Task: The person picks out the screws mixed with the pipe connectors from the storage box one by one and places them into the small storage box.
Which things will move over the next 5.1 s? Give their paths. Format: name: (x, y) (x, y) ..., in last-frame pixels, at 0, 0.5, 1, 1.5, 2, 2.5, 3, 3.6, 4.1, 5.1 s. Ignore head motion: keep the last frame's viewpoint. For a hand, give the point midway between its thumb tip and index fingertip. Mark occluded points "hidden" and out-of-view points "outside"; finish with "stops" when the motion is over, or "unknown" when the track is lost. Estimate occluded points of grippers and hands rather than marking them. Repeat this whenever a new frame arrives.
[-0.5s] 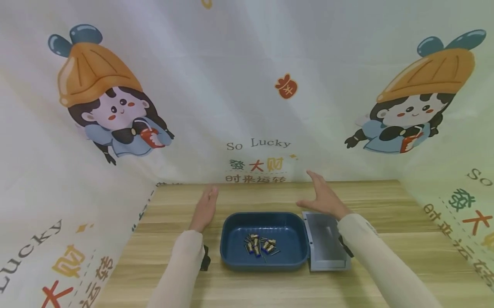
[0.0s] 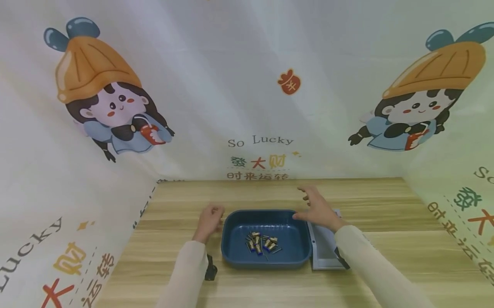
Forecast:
thin metal screw: (276, 251) (276, 251) (276, 251) (276, 251) (276, 250) (277, 250) (277, 250) (276, 249) (276, 247) (282, 234)
left hand: (220, 204) (221, 216) stops
right hand: (287, 197) (277, 213) (273, 228) (272, 237) (271, 241) (270, 242) (270, 245) (269, 244) (269, 242) (278, 229)

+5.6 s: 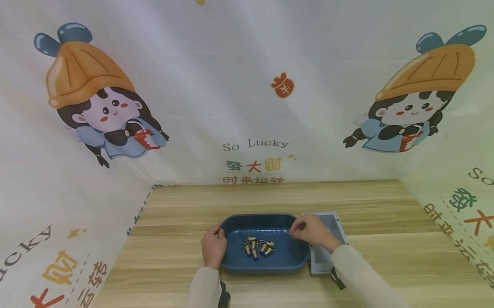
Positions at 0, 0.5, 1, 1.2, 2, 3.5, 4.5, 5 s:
thin metal screw: (289, 234) (303, 228) (313, 227) (316, 228) (313, 232) hidden hidden hidden
right hand: (283, 228) (298, 223) (307, 223) (310, 224) (305, 228) (294, 219) (274, 227) (269, 233)

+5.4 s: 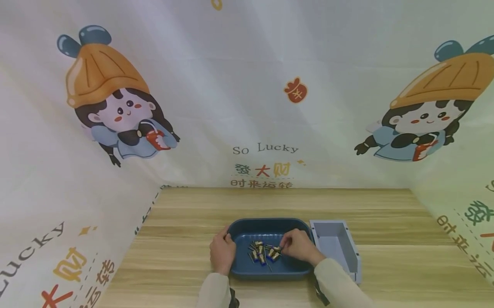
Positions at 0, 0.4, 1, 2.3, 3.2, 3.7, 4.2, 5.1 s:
thin metal screw: hidden hidden (274, 246) (275, 244) (282, 238) (292, 233) (306, 231) (323, 236)
right hand: (274, 243) (274, 246) (272, 246) (272, 246) (277, 234) (286, 228) (300, 227) (317, 229)

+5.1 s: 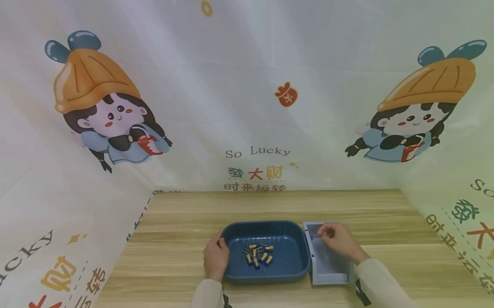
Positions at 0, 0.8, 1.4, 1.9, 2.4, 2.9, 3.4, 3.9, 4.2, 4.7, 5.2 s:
right hand: (310, 231) (307, 232) (303, 229) (296, 224) (287, 223) (277, 225) (269, 228) (264, 229) (262, 232) (260, 233) (258, 237)

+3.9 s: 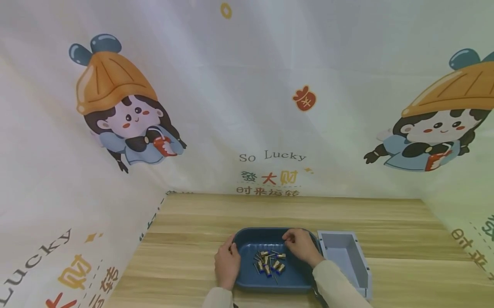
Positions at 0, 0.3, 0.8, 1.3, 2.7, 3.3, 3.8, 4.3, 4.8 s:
thin metal screw: (274, 253) (274, 253) (274, 253) (274, 252) (279, 250) (305, 237) (329, 242) (329, 252) (331, 252)
right hand: (276, 235) (274, 237) (272, 239) (270, 242) (275, 243) (299, 233) (321, 237) (320, 246) (319, 247)

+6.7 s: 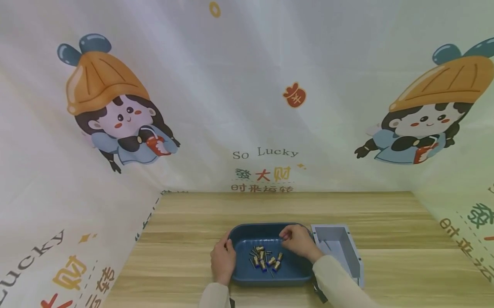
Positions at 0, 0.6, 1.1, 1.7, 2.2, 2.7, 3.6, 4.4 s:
dark metal screw: (268, 253) (268, 253) (268, 253) (267, 251) (267, 248) (269, 245) (284, 236) (305, 228)
right hand: (274, 234) (263, 242) (262, 244) (263, 245) (262, 242) (265, 239) (280, 231) (299, 225)

